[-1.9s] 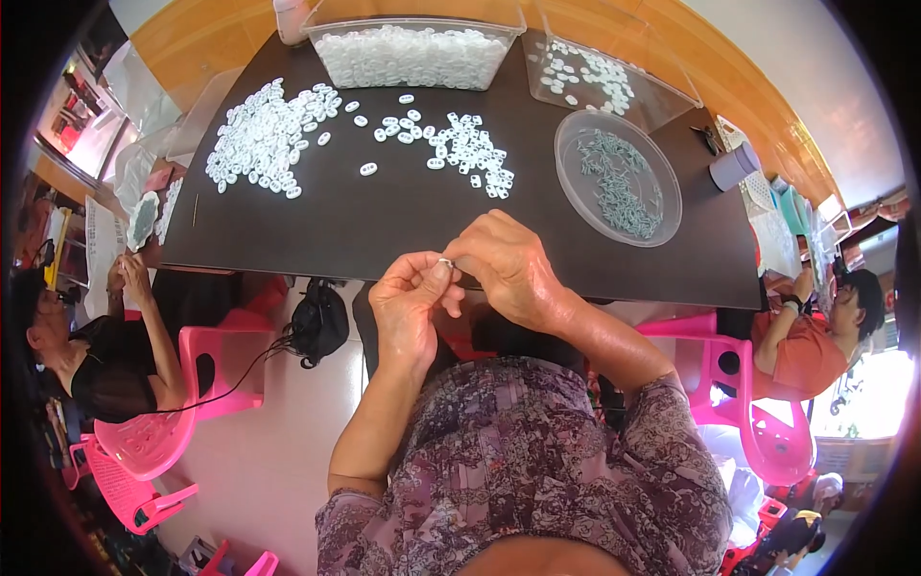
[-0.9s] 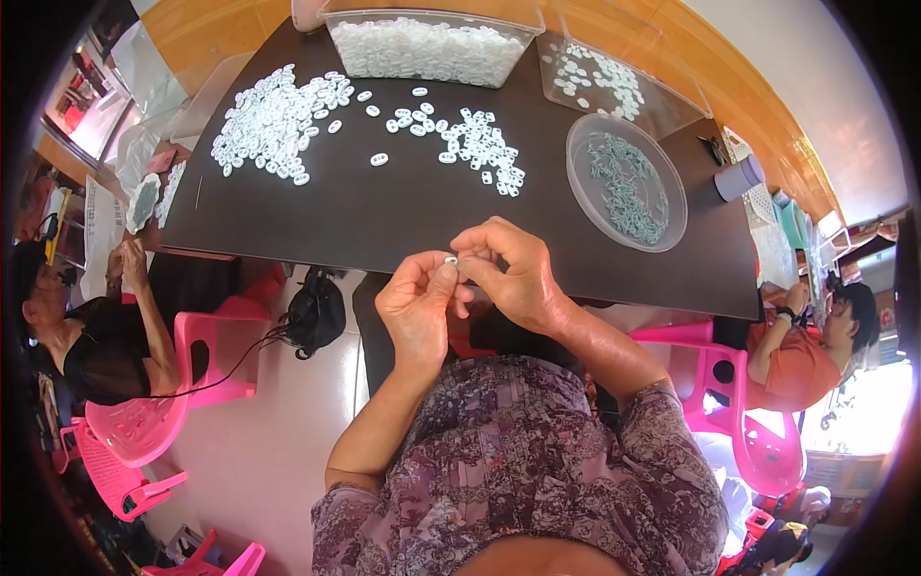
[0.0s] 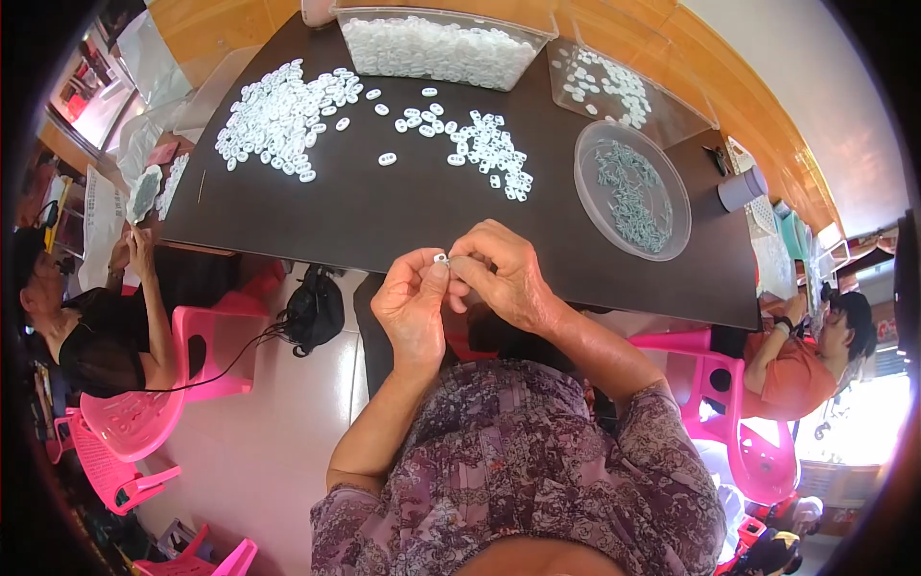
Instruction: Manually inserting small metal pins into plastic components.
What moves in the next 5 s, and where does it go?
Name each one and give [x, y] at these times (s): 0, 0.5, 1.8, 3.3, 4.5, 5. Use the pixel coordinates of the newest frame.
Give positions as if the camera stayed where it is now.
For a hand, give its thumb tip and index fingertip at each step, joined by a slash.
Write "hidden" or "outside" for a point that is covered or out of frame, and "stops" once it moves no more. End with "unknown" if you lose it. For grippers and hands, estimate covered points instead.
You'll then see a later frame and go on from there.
white oval plastic component: [439, 259] [399, 252] [434, 244] [437, 254] [453, 260] [461, 264]
white oval two-hole plastic cover: [387, 158] [387, 158] [448, 239] [446, 240] [457, 254] [466, 257]
small metal pin: [448, 259] [409, 250] [440, 244] [441, 250] hidden hidden
left hand: [439, 261]/[441, 253] [398, 254]/[398, 240] [432, 244]/[437, 228] [438, 257]/[436, 237] [443, 259]/[447, 241] [454, 263]/[459, 242]
right hand: [457, 263]/[458, 256] [408, 157]/[402, 151] [458, 239]/[450, 239] [455, 242]/[451, 233] [468, 266]/[464, 242] [476, 271]/[471, 245]

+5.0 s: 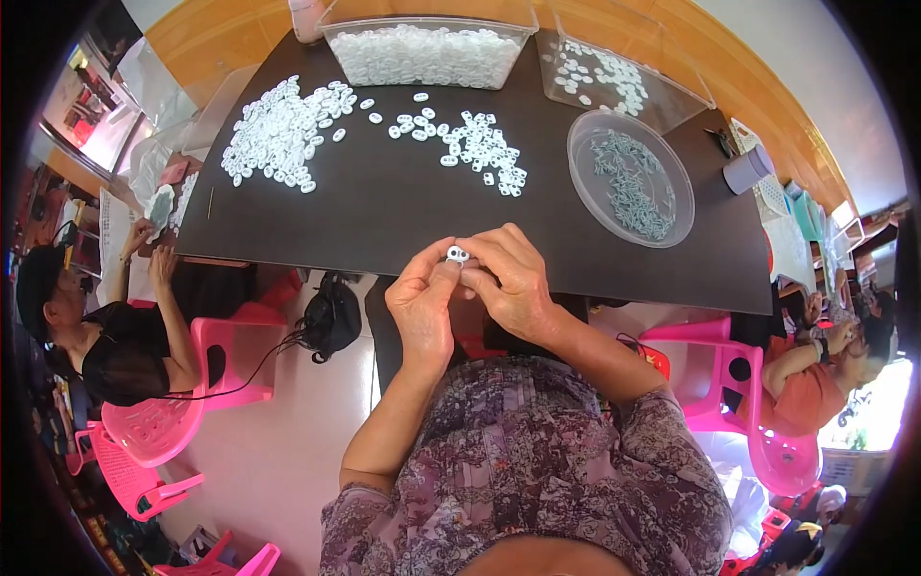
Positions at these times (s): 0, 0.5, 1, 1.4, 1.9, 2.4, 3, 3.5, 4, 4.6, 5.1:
white oval plastic component: [456, 261] [466, 269] [470, 278] [475, 277] [475, 279] [468, 277] [465, 281] [467, 280] [476, 286] [487, 286] [575, 194]
white oval two-hole plastic cover: [456, 253] [465, 260] [468, 266] [471, 267] [470, 268] [464, 267] [462, 273] [466, 272] [474, 279] [485, 281] [575, 190]
left hand: [449, 261]/[453, 240] [454, 266]/[460, 246] [461, 272]/[459, 253] [467, 273]/[465, 254] [468, 276]/[467, 256] [456, 273]/[458, 255] [453, 280]/[455, 264] [452, 278]/[457, 261] [459, 288]/[465, 269] [474, 288]/[480, 272] [459, 207]/[470, 187]
right hand: [471, 268]/[463, 241] [474, 275]/[472, 248] [482, 270]/[475, 253] [485, 266]/[477, 253] [485, 267]/[477, 255] [471, 284]/[470, 258] [469, 287]/[469, 264] [472, 284]/[473, 259] [472, 293]/[485, 267] [482, 287]/[492, 271] [581, 196]/[581, 182]

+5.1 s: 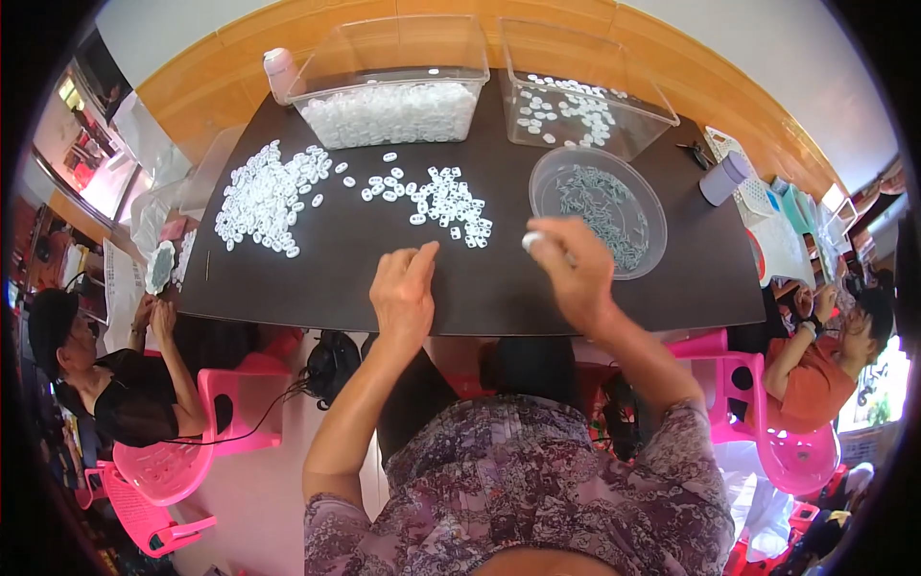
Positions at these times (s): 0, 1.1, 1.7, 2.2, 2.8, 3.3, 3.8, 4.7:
white oval plastic component: [455, 233] hidden [434, 278] [427, 288] [434, 295] [445, 301] stops
left hand: [428, 264]/[435, 245] [430, 249]/[426, 245] [426, 272]/[431, 269] [423, 287]/[426, 276] [425, 290]/[433, 292] [439, 294]/[443, 296] stops
right hand: [538, 243]/[537, 230] [512, 203]/[510, 190] [444, 275]/[444, 279] [446, 297]/[441, 293] [576, 210]/[574, 202] [569, 201]/[565, 191] [556, 222]/[560, 219] [570, 229]/[569, 219]

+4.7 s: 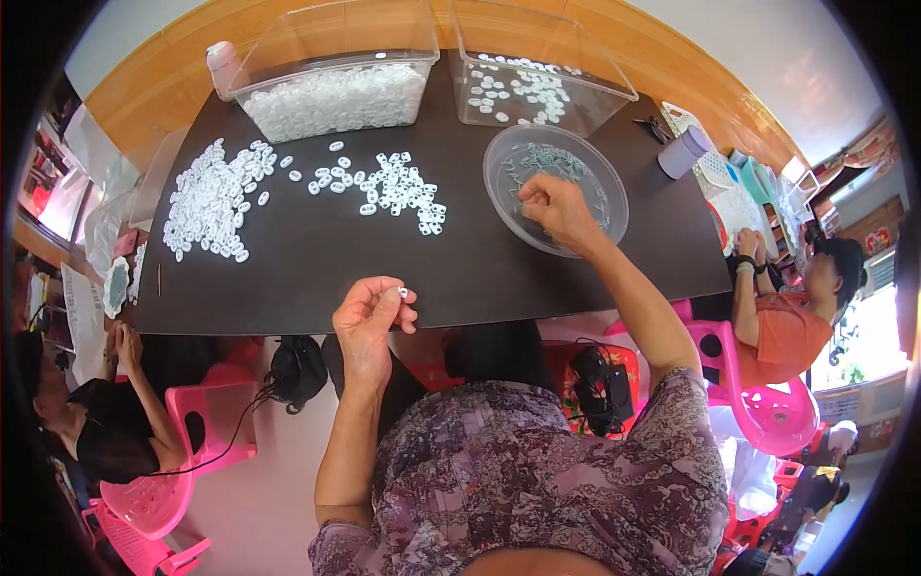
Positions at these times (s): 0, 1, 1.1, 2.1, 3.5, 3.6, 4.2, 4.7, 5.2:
white oval plastic component: [403, 292] [392, 302] [392, 302] [395, 314] [364, 292] [363, 292] [360, 292] [354, 295] [352, 296]
white oval two-hole plastic cover: [367, 209] [367, 209] [367, 209] [367, 209] [367, 209] [367, 209] [372, 230] [370, 250] [381, 260]
small metal pin: hidden [405, 298] [404, 298] [403, 309] [372, 287] [372, 287] [368, 287] [361, 289] [359, 290]
left hand: [394, 287]/[399, 286] [395, 303]/[396, 294] [394, 304]/[395, 294] [398, 317]/[399, 309] [366, 295]/[366, 284] [365, 294]/[365, 283] [361, 293]/[361, 282] [355, 297]/[355, 285] [352, 298]/[352, 285]
right hand: [528, 208]/[526, 198] [413, 302]/[409, 289] [412, 302]/[408, 288] [407, 312]/[405, 300] [394, 238]/[388, 228] [391, 228]/[385, 217] [389, 226]/[383, 222] [393, 246]/[381, 247] [392, 257]/[387, 252]

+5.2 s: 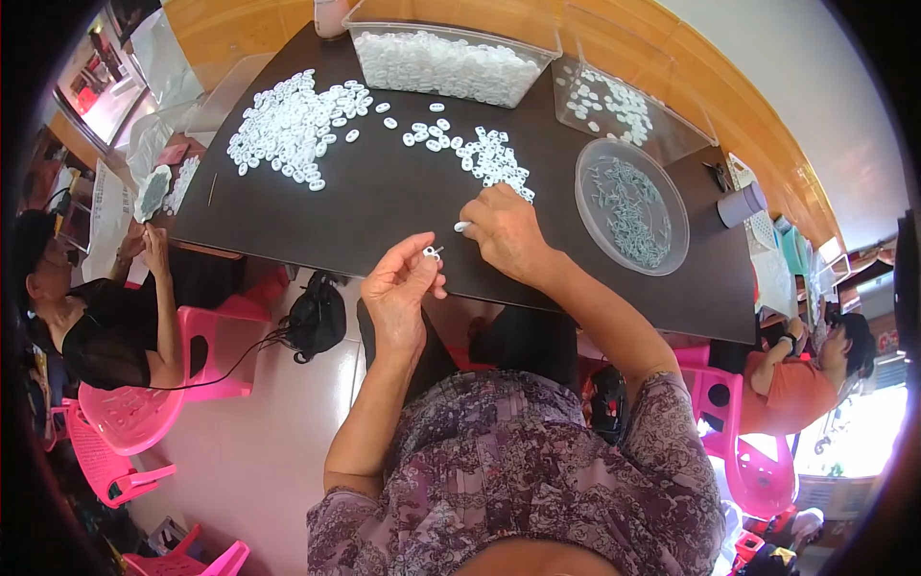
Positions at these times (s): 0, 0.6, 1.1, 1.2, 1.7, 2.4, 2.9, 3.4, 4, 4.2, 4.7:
white oval plastic component: [430, 252] [447, 265] [451, 269] [451, 269] [449, 270] [454, 270] [462, 273] [485, 276] [501, 280] stops
white oval two-hole plastic cover: [462, 226] [466, 246] [462, 250] [461, 252] [457, 254] [457, 263] [460, 265] [486, 268] [504, 272] [502, 273] [499, 279]
small metal pin: [439, 248] [454, 259] [459, 262] [458, 263] [454, 264] hidden hidden hidden hidden hidden hidden
left hand: [431, 254]/[432, 241] [448, 264]/[450, 255] [455, 267]/[457, 259] [454, 268]/[456, 260] [452, 268]/[454, 262] [454, 271]/[451, 248] [449, 268]/[452, 254] [477, 276]/[477, 255] [494, 280]/[493, 254] [485, 281]/[483, 255] [489, 289]/[481, 261]
right hand: [472, 226]/[469, 220] [474, 251]/[466, 246] [473, 254]/[461, 244] [472, 255]/[460, 245] [465, 257]/[460, 246] [466, 271]/[462, 261] [466, 279]/[466, 255] [489, 283]/[493, 257] [507, 285]/[512, 256] [504, 288]/[513, 258] [499, 292]/[514, 267]

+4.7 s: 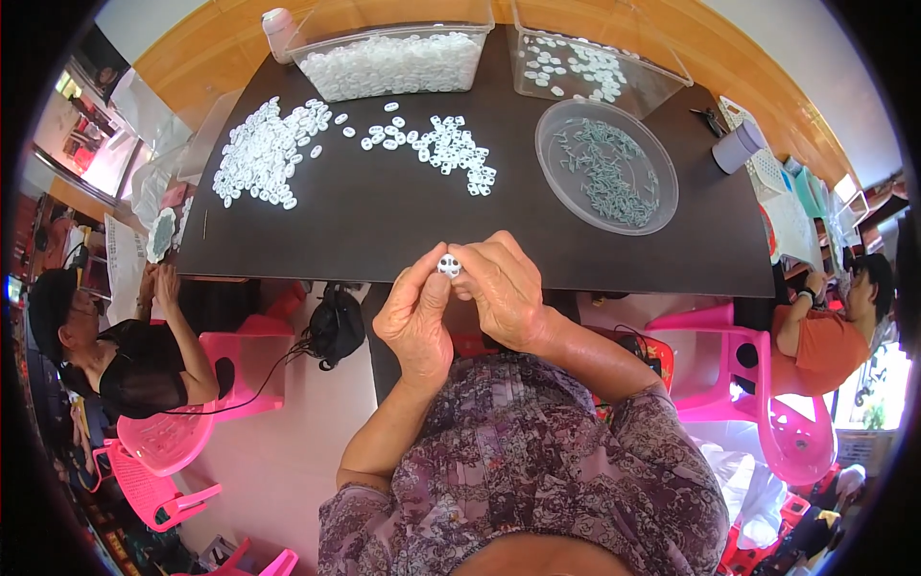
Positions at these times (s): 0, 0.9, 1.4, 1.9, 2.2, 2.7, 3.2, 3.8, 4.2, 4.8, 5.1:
white oval plastic component: [450, 271] [451, 278] [449, 277] [442, 278] [439, 279] [440, 279] [439, 286] [436, 285] [443, 267] [545, 90] hidden
white oval two-hole plastic cover: [449, 264] [451, 271] [449, 270] [441, 271] [439, 273] [438, 272] [437, 280] [435, 280] [441, 263] [545, 87] hidden
left hand: [442, 275]/[435, 248] [440, 281]/[437, 256] [443, 281]/[437, 256] [435, 280]/[431, 256] [427, 280]/[429, 259] [426, 282]/[430, 262] [426, 289]/[428, 268] [424, 288]/[428, 269] [429, 270]/[430, 248] [376, 151]/[377, 129] [406, 137]/[404, 117]
right hand: [458, 276]/[460, 250] [453, 286]/[458, 253] [453, 282]/[455, 251] [445, 283]/[448, 256] [442, 285]/[447, 257] [441, 284]/[444, 258] [438, 291]/[442, 266] [437, 283]/[439, 270] [450, 268]/[450, 252] [554, 92]/[554, 81] [571, 30]/[573, 23]

